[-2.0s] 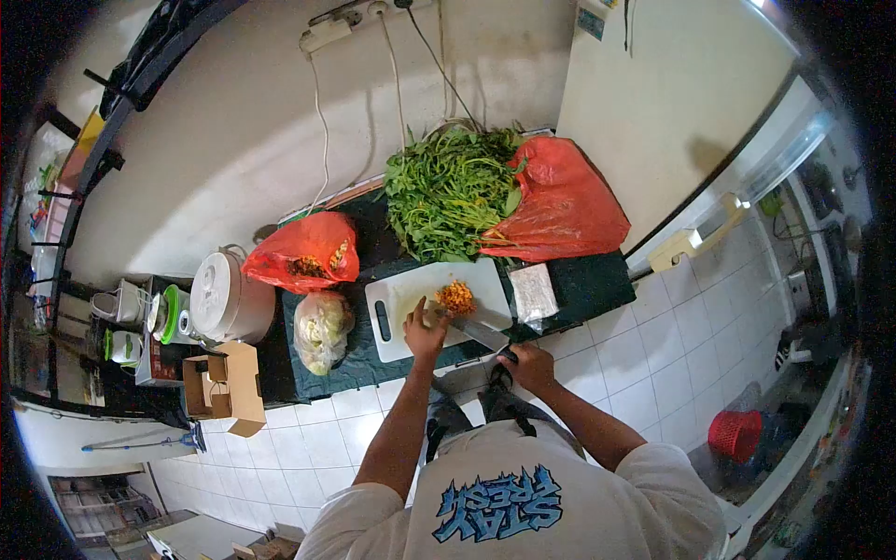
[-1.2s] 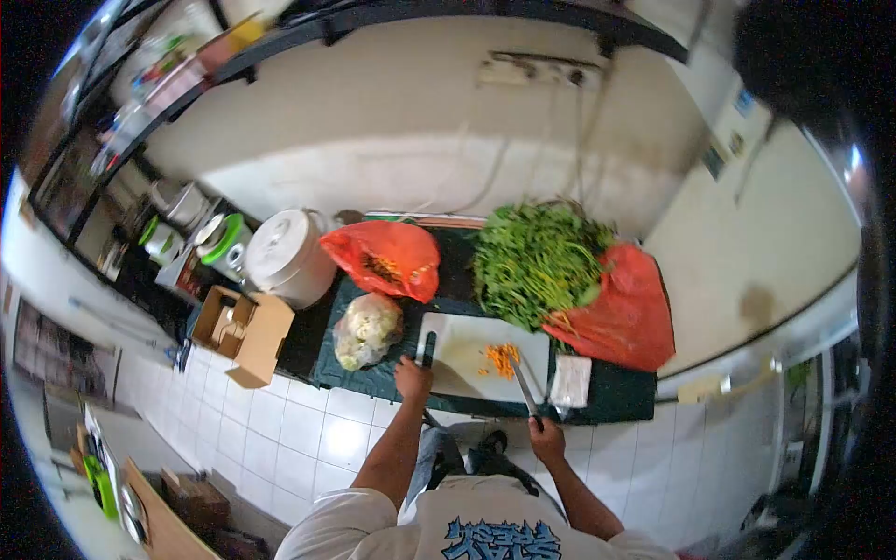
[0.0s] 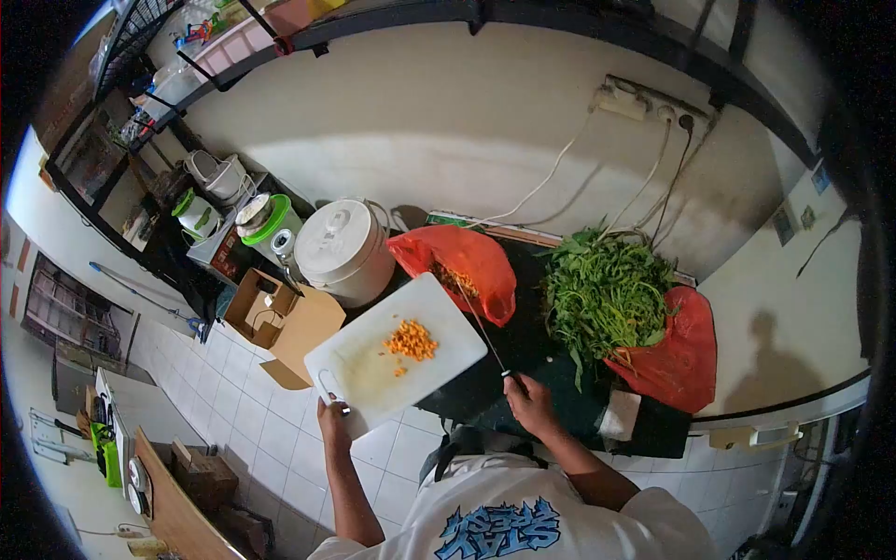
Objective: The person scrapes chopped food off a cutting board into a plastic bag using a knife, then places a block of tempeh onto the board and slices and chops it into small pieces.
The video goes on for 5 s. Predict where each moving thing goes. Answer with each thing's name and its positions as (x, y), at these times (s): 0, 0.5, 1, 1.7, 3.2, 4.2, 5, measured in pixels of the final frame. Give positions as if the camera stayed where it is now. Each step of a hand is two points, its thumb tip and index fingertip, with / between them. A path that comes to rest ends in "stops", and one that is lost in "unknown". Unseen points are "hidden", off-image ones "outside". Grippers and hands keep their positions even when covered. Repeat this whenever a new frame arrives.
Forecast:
white plastic cutting board: (398, 354) (400, 310) (390, 297) (389, 290) (538, 396) stops
black-handled kitchen knife: (490, 344) (433, 321) (436, 298) (428, 291) (564, 404) (605, 430) (615, 454)
pile of chopped orange food: (412, 342) (426, 289) (430, 279) hidden hidden hidden hidden
left hand: (341, 406)/(335, 397) (352, 337)/(348, 332) (351, 317)/(346, 310) (344, 309)/(339, 301) (486, 394)/(485, 377) (573, 411)/(586, 395) (622, 402)/(613, 377)
right hand: (507, 381)/(508, 392) (451, 349)/(465, 358) (449, 317)/(460, 322) (446, 319)/(456, 325) (558, 439)/(569, 431) (590, 464)/(589, 463) (600, 478)/(596, 479)

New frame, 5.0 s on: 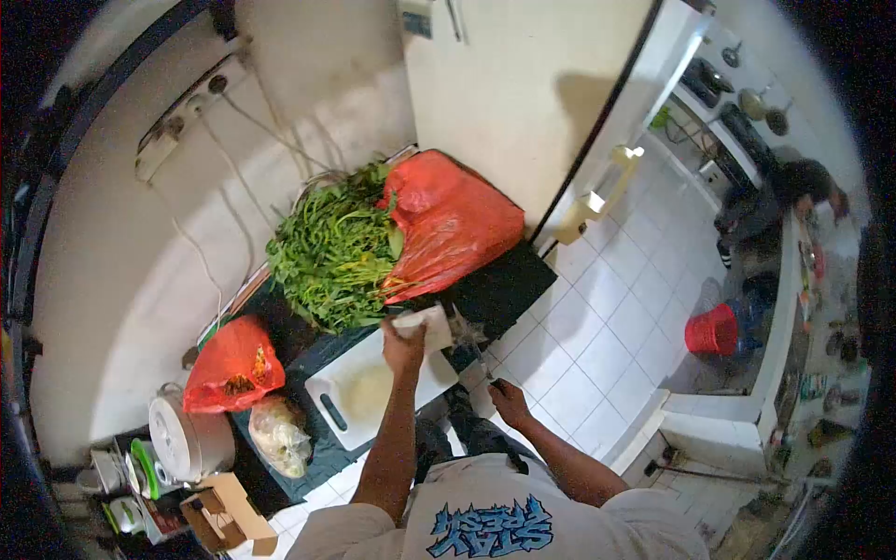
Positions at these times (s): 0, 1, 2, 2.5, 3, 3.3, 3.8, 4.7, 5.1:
black-handled kitchen knife: (479, 356) (412, 381) (411, 380) (412, 375) (401, 385) (385, 402) (380, 406) (372, 408) (367, 406)
white block of tempeh: (426, 330) (379, 365) (377, 367) (376, 372) stops
left hand: (424, 324)/(394, 315) (382, 369)/(357, 356) (373, 381)/(347, 363) (367, 384)/(339, 374) (360, 389)/(345, 374) (351, 387)/(343, 380) (353, 390)/(343, 385) (348, 388)/(341, 382) (345, 389)/(340, 381)
right hand: (489, 387)/(490, 388) (426, 404)/(438, 402) (427, 400)/(434, 397) (431, 403)/(442, 399) (423, 405)/(430, 402) (404, 423)/(414, 420) (396, 430)/(411, 428) (383, 431)/(397, 429) (377, 432)/(388, 428)

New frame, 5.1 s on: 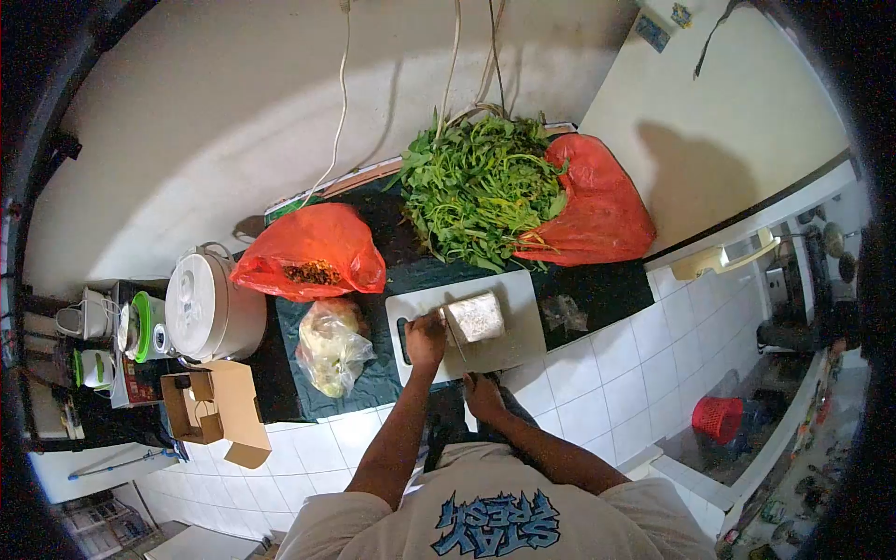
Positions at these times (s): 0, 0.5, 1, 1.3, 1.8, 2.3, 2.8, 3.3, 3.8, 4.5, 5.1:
black-handled kitchen knife: (459, 349) (456, 342) (460, 346) (472, 358) (475, 357) (469, 352) (468, 348) (467, 351) (470, 350) (503, 316) (501, 286)
white block of tempeh: (475, 318) (476, 317) (476, 317) (478, 316) (479, 315) (475, 312) (474, 309) (473, 308) (475, 308) (478, 310) (509, 328)
left hand: (443, 322)/(439, 312) (443, 323)/(439, 312) (443, 328)/(441, 313) (440, 325)/(437, 312) (455, 326)/(444, 306) (450, 318)/(440, 302) (447, 315)/(438, 301) (446, 318)/(439, 304) (450, 330)/(441, 311) (452, 318)/(448, 315) (506, 327)/(505, 317)
right hand: (462, 380)/(469, 379) (454, 368)/(464, 372) (465, 376)/(471, 378) (493, 395)/(501, 410) (479, 393)/(490, 390) (471, 383)/(476, 375) (471, 382)/(479, 376) (474, 377)/(481, 376) (476, 380)/(485, 385) (514, 360)/(524, 351) (512, 351)/(523, 306)

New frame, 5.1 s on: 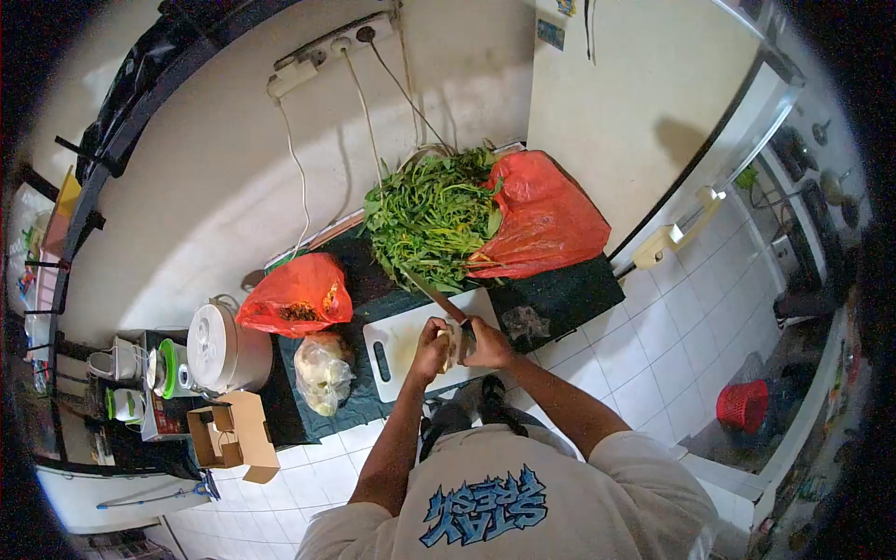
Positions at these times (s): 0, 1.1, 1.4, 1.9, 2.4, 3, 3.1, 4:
black-handled kitchen knife: (445, 304) (479, 296) (468, 306) (482, 275) (525, 259) (527, 266) (525, 271) (503, 340)
white block of tempeh: (456, 340) (516, 295) stops
pale yellow tempeh slice: hidden (431, 342) (442, 338) (445, 364) (448, 350) (444, 329) (438, 333) (407, 342)
left hand: (449, 338)/(446, 329) (433, 336)/(425, 320) (433, 325)/(436, 318) (442, 349)/(442, 334) (446, 341)/(457, 335) (453, 340)/(442, 321) (445, 344)/(434, 323) (449, 337)/(439, 314)
right hand: (463, 360)/(469, 319) (493, 340)/(504, 311) (463, 345)/(472, 327) (469, 331)/(480, 322) (519, 313)/(526, 306) (545, 309)/(555, 303) (544, 312)/(554, 309) (509, 358)/(519, 353)

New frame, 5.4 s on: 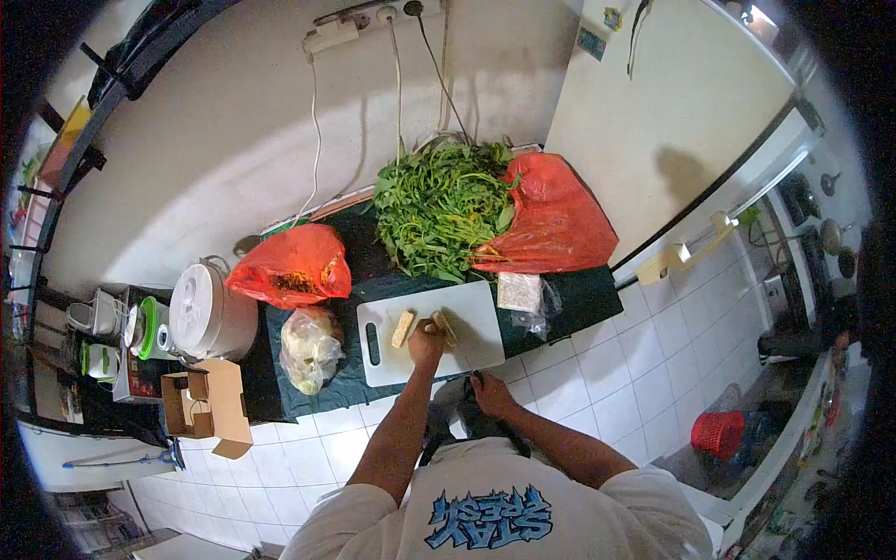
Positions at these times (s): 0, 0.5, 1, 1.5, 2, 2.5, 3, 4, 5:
black-handled kitchen knife: (462, 356) (461, 357) (459, 347) (455, 352) (462, 356) (461, 352) (464, 348) (460, 343) (455, 336)
left hand: (442, 327)/(432, 321) (436, 323)/(431, 317) (438, 324)/(430, 319) (439, 327)/(432, 321) (438, 323)/(430, 320) (443, 327)/(430, 320) (445, 323)/(432, 317) (442, 315)/(426, 295) (440, 318)/(428, 296)
right hand: (472, 377)/(477, 378) (474, 384)/(480, 386) (470, 377)/(476, 378) (464, 378)/(470, 380) (473, 386)/(479, 387) (472, 379)/(476, 383) (475, 373)/(478, 380) (466, 369)/(474, 373) (460, 363)/(468, 364)

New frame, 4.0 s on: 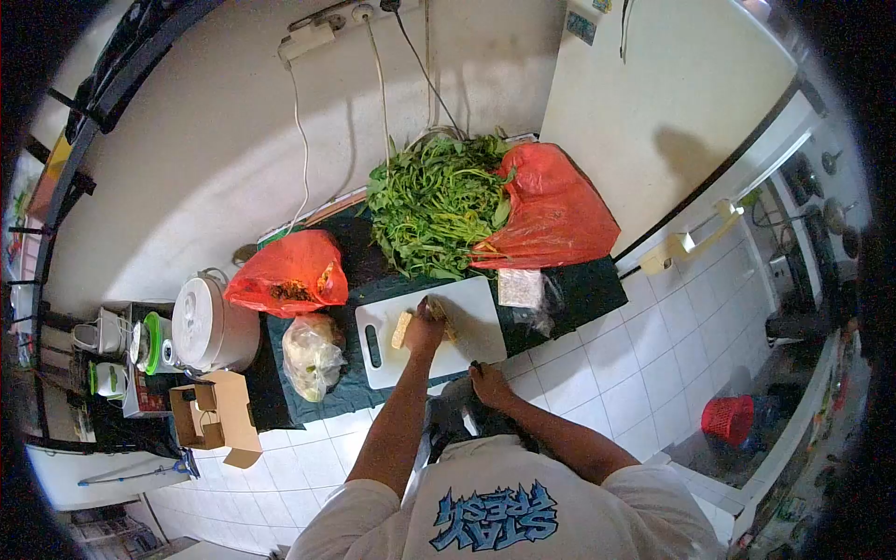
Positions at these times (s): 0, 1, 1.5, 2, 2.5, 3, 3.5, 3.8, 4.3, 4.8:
black-handled kitchen knife: (461, 344) (456, 337) (463, 347) (475, 360) (472, 337) (484, 336) (481, 339) (473, 343) (461, 347) (460, 348)
left hand: (442, 316)/(425, 296) (440, 319)/(427, 297) (444, 318)/(427, 299) (442, 316)/(427, 300) (430, 317)/(430, 308) (447, 304)/(450, 299) (441, 326)/(429, 317) stops
right hand: (468, 371)/(477, 374) (463, 364)/(471, 364) (473, 374)/(480, 378) (494, 391)/(498, 390) (490, 373)/(496, 386) (503, 361)/(500, 383) (494, 374)/(498, 383) (485, 372)/(487, 375) (472, 377)/(478, 378) (472, 370)/(478, 378)

